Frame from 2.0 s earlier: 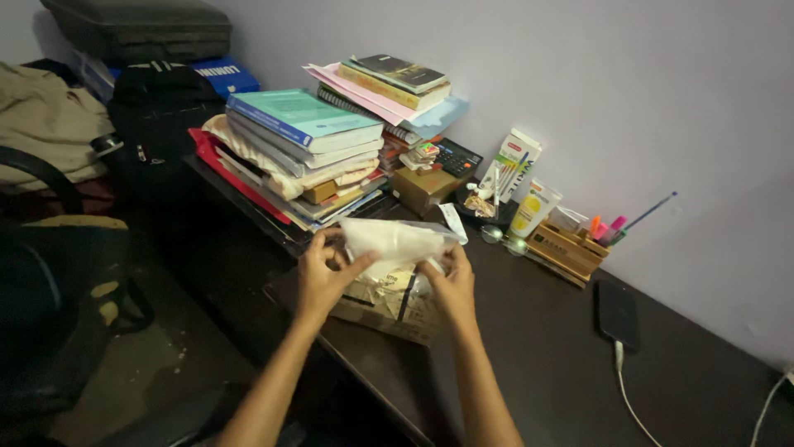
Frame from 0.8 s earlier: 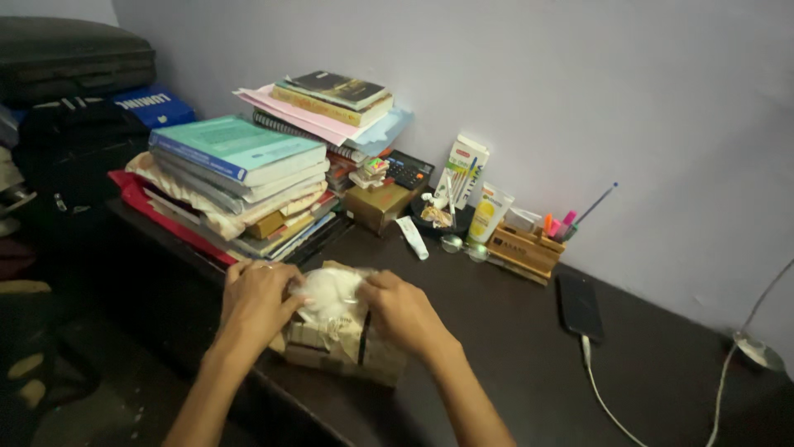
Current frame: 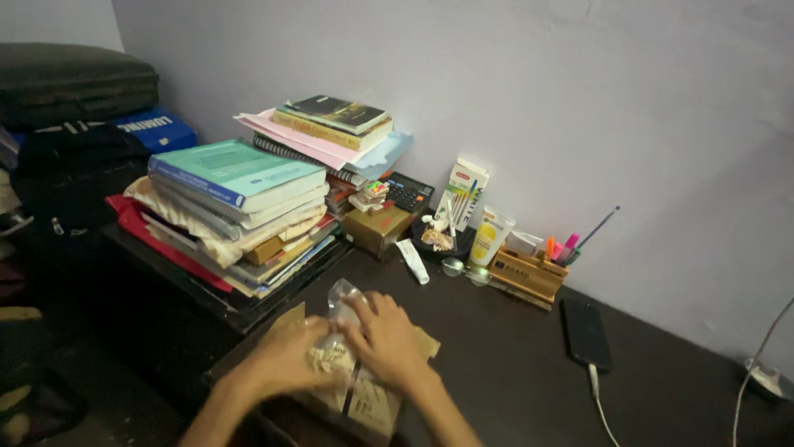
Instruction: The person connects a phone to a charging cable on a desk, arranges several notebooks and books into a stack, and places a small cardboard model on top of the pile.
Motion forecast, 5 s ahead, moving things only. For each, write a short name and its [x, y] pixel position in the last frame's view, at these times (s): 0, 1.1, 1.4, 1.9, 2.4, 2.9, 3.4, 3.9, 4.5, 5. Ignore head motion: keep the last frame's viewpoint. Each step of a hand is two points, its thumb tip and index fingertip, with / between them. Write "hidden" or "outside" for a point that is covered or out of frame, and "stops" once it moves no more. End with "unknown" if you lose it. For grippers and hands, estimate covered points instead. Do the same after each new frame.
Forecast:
small cardboard box: [351, 379] [350, 316] [391, 288] [401, 269] [398, 271] [392, 271] [365, 241] stops
clear plastic bag of cotton: [344, 310] [356, 264] [403, 248] [412, 231] [409, 233] [406, 233] [380, 230] stops
pink paper sheets: [304, 142] [304, 142] [304, 142] [304, 142] [304, 142] [304, 142] [304, 142] [304, 142] [298, 112] [296, 115]
left hand: [347, 388]/[337, 323] [323, 293]/[299, 266] [344, 301]/[323, 281] [351, 304]/[337, 291] [352, 303]/[342, 294] [347, 303]/[342, 297] [319, 235]/[316, 230] [346, 173]/[323, 146] [337, 191]/[324, 165] [335, 201]/[321, 179]
right hand: [344, 323]/[348, 291] [375, 357]/[396, 275] [414, 323]/[445, 259] [427, 302]/[458, 250] [410, 306]/[457, 252] [398, 284]/[453, 236] [340, 160]/[347, 123] [328, 148]/[337, 126] [345, 138]/[344, 127] [330, 144]/[338, 117]

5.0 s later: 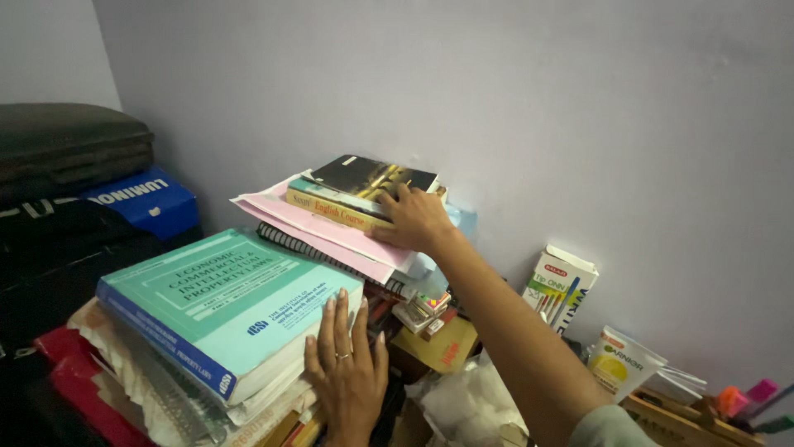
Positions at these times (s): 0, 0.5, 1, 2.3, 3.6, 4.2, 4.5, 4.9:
yellow English Course book: [340, 214] [340, 214] [340, 214] [340, 214] [352, 178] [345, 202] [346, 192] [341, 207]
pink paper sheets: [323, 231] [323, 231] [323, 231] [323, 231] [323, 231] [316, 218] [316, 214] [312, 220]
left hand: [380, 336]/[360, 303] [377, 330]/[356, 301] [379, 327]/[362, 301] [367, 317]/[358, 301] [323, 301]/[318, 292] [327, 303]/[316, 295] stops
right hand: [368, 236]/[378, 196] [377, 214]/[393, 203] [381, 204]/[396, 206] [385, 207]/[353, 199] [386, 212]/[370, 194] [361, 239]/[367, 213] [378, 218]/[366, 206] [386, 235]/[359, 226]

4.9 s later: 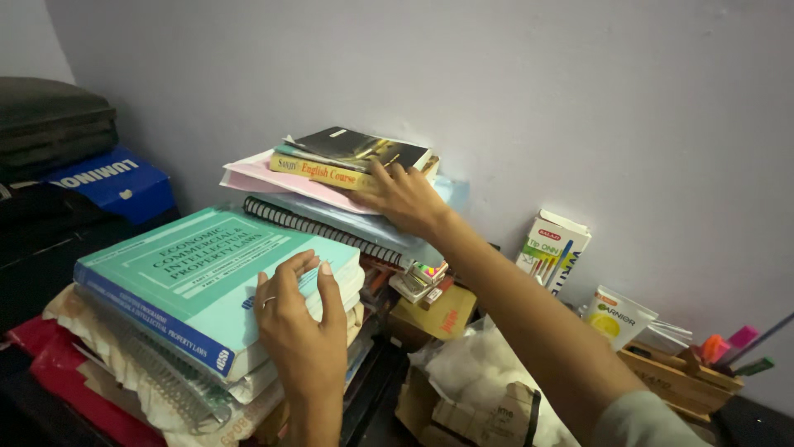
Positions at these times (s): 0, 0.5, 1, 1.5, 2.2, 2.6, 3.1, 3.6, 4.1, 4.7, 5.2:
yellow English Course book: [330, 174] [340, 174] [339, 163] [345, 151] [343, 162] [345, 162] [341, 159] [350, 185] stops
thin black-covered book: [360, 149] [367, 150] [373, 144] [380, 138] [377, 145] [380, 146] [379, 143] [369, 153] [377, 154] stops
pink paper sheets: [300, 185] [269, 170] [316, 183] [327, 185] [313, 177] [320, 180] [327, 176] [353, 199] [337, 200] [341, 207] [341, 207]
left hand: [325, 270]/[312, 262] [331, 177]/[291, 154] [317, 185]/[280, 157] [305, 167]/[303, 146] [317, 182]/[283, 156] [301, 182]/[288, 164] [291, 186]/[287, 166] [298, 155]/[266, 137] [327, 170]/[298, 144] [245, 284]/[174, 263] [272, 326]/[198, 311]
right hand: [377, 202]/[349, 194] [382, 204]/[348, 192] [384, 197]/[350, 181] [391, 197]/[356, 177] [383, 202]/[353, 181] [394, 202]/[358, 165] [391, 201]/[377, 156] [375, 188]/[387, 157] [360, 197]/[376, 162] [320, 272]/[327, 228] [281, 339]/[303, 289]

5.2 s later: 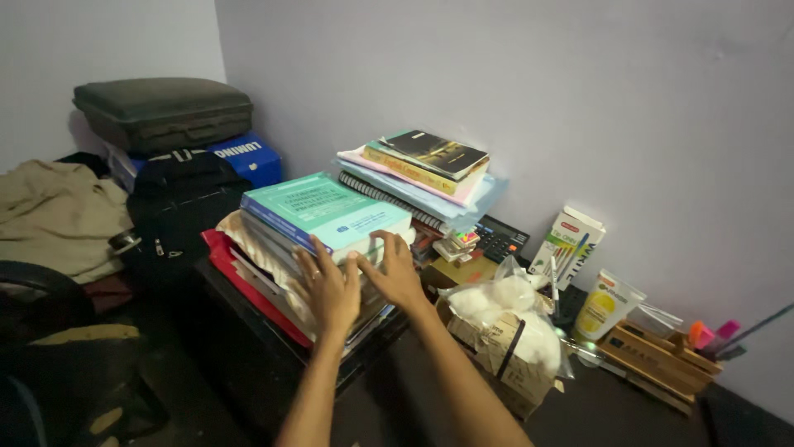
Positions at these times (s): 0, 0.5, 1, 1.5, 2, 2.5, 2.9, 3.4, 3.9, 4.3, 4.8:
left hand: [351, 252]/[308, 236] [354, 262]/[316, 244] [313, 277]/[281, 281] [327, 282]/[295, 288] [325, 272]/[275, 269] [349, 256]/[311, 237] [346, 258]/[321, 239] [339, 261]/[315, 238] [337, 264]/[313, 241] [338, 266]/[315, 242] [346, 264]/[317, 246]
right hand: [357, 257]/[373, 232] [350, 244]/[380, 231] [352, 243]/[382, 226] [353, 243]/[381, 223] [355, 246]/[382, 226] [302, 204]/[299, 207] [303, 191]/[288, 204] [407, 129]/[431, 111] [392, 149]/[415, 131] [313, 195]/[332, 191] [244, 211]/[246, 207]

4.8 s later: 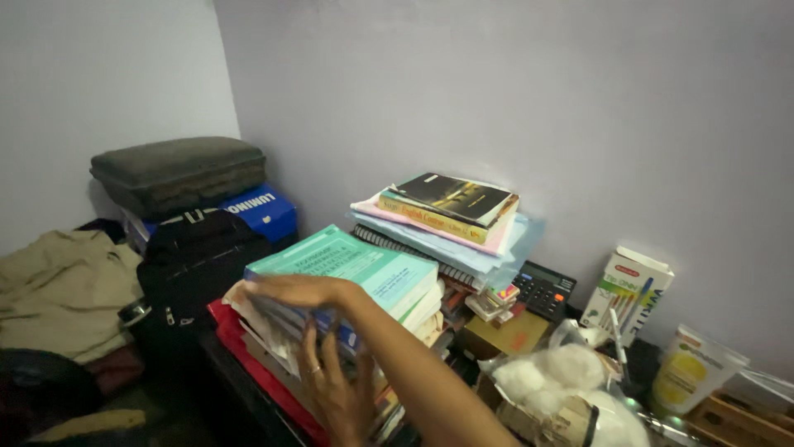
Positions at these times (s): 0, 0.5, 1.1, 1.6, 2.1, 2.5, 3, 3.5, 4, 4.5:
small cardboard box: [564, 430] [564, 430] [564, 430] [564, 430] [564, 430] [564, 430] [548, 431] outside outside outside
clear plastic bag of cotton: [562, 376] [562, 376] [562, 376] [562, 376] [562, 376] [562, 376] [575, 376] [501, 407] [515, 407] [450, 394]
left hand: [367, 343]/[334, 321] [328, 366]/[296, 336] [272, 393]/[266, 367] [312, 442]/[267, 395] outside/[313, 368] outside/[362, 410] outside outside outside outside/[376, 425]
right hand: [252, 287]/[257, 277] [345, 313]/[348, 299] outside/[331, 429] [386, 410]/[358, 391] [389, 418]/[356, 408] outside/[499, 434] outside/[599, 433] outside outside outside

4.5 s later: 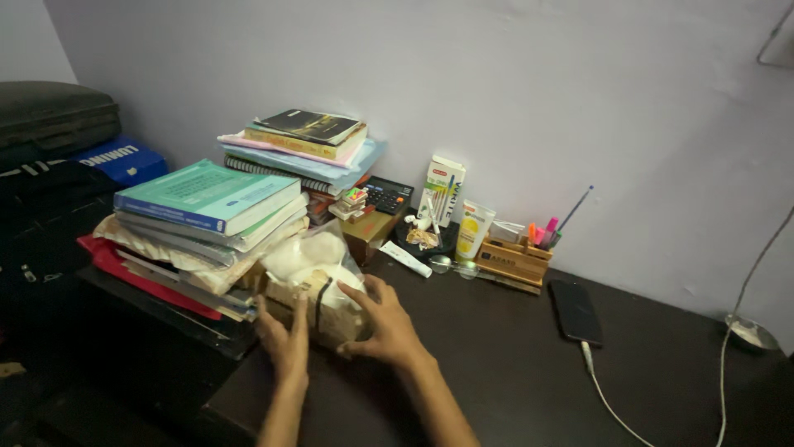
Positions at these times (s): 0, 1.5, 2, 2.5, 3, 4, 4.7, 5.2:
small cardboard box: [314, 310] [292, 106] [302, 89] [305, 101] stops
clear plastic bag of cotton: [310, 258] [296, 66] [301, 50] [300, 63] stops
left hand: [303, 300]/[260, 297] [282, 192]/[265, 192] [285, 193]/[267, 190] [284, 193]/[265, 193] [282, 198]/[267, 194] [276, 237]/[261, 208] [208, 226]/[165, 234] [219, 220]/[177, 218]
right hand: [345, 354]/[345, 283] [306, 137]/[338, 94] [319, 119]/[346, 79] [319, 130]/[339, 86] [321, 171]/[335, 141] [334, 203]/[326, 175] [253, 259]/[258, 218] [260, 262]/[267, 219]

